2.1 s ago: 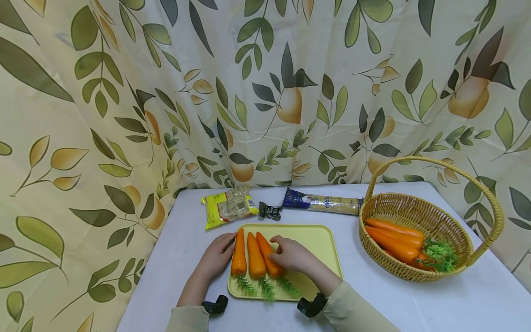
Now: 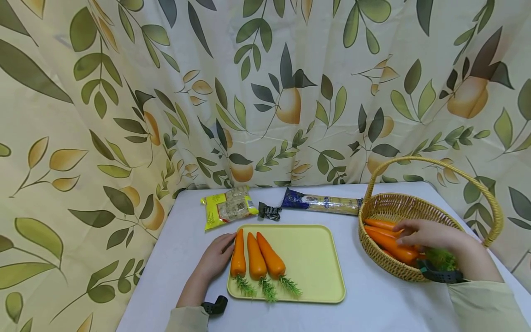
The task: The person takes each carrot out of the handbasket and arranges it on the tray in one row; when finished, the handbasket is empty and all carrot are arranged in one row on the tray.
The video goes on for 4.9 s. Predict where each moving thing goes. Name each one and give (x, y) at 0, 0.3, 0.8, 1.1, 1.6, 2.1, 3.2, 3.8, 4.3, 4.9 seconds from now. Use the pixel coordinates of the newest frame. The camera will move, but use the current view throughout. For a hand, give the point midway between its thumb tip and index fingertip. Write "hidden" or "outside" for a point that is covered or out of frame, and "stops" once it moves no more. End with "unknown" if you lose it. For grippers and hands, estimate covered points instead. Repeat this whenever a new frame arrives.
orange carrot with green leaves: (392, 244) (392, 243) (390, 243) (391, 244) (392, 241) (391, 232) (357, 215) (331, 219) (310, 235) (296, 244)
right hand: (403, 237) (403, 241) (401, 241) (400, 240) (402, 238) (402, 231) (365, 213) (339, 216) (318, 229) (303, 239)

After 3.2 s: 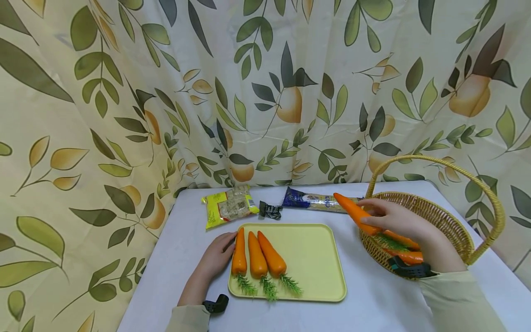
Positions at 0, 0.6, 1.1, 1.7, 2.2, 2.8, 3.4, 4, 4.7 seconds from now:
orange carrot with green leaves: (358, 214) (332, 219) (311, 234) (297, 243) (287, 247) (280, 252) (280, 251) (282, 251) (285, 251)
right hand: (366, 212) (339, 215) (318, 229) (304, 238) (296, 243) (289, 247) (288, 248) (292, 247) (318, 229)

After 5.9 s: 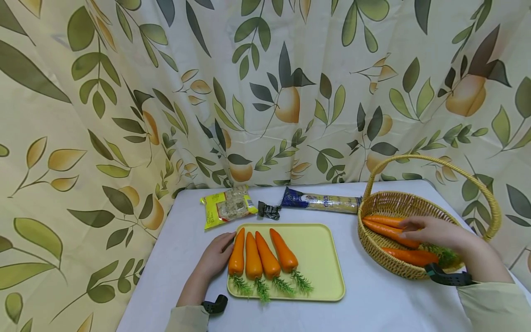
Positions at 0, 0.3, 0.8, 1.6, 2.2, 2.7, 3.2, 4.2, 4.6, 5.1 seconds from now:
orange carrot with green leaves: (412, 257) (412, 257) (411, 256) (407, 255) (405, 255) (402, 252) (397, 247) (395, 240) (395, 230) (383, 218)
right hand: (407, 232) (411, 239) (412, 245) (412, 250) (412, 249) (410, 245) (409, 244) (413, 240) (410, 231) (395, 220)

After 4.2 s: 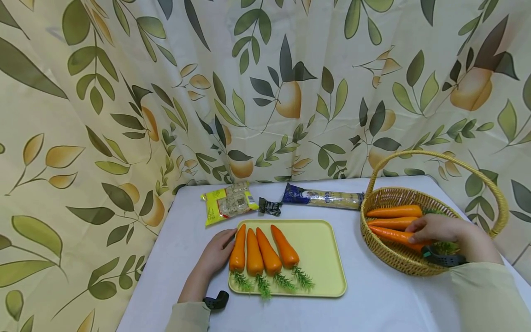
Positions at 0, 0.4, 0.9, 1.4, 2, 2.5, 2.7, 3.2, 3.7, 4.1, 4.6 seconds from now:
orange carrot with green leaves: (397, 237) (397, 227) (386, 215) (362, 208) (340, 211) (324, 221) (318, 226) (306, 238) (299, 244) (295, 246) (295, 248)
right hand: (416, 236) (413, 227) (398, 217) (372, 208) (349, 211) (332, 222) (325, 227) (313, 237) (307, 242) (305, 243) (305, 245)

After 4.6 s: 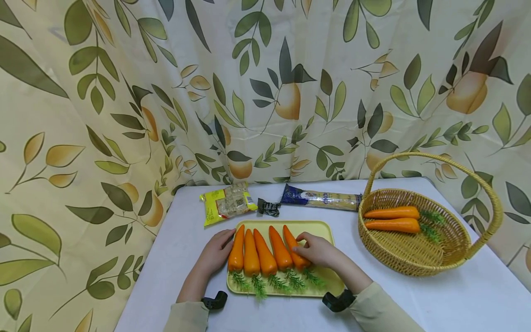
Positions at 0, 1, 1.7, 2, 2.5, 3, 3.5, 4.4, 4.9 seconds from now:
right hand: (303, 245) (307, 245) (337, 218) (362, 207) (394, 201) (403, 206) (407, 213) (409, 227) (409, 228)

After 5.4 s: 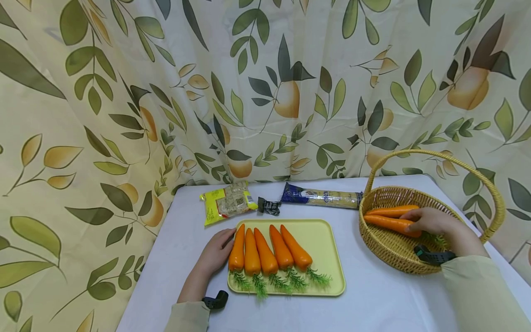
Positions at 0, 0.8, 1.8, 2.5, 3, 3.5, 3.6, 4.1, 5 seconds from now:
orange carrot with green leaves: (394, 224) (395, 227) (397, 214) (396, 205) (382, 207) (358, 210) (353, 211) (332, 224) (313, 243)
right hand: (412, 225) (408, 228) (404, 209) (399, 197) (388, 201) (363, 205) (359, 206) (338, 219) (319, 238)

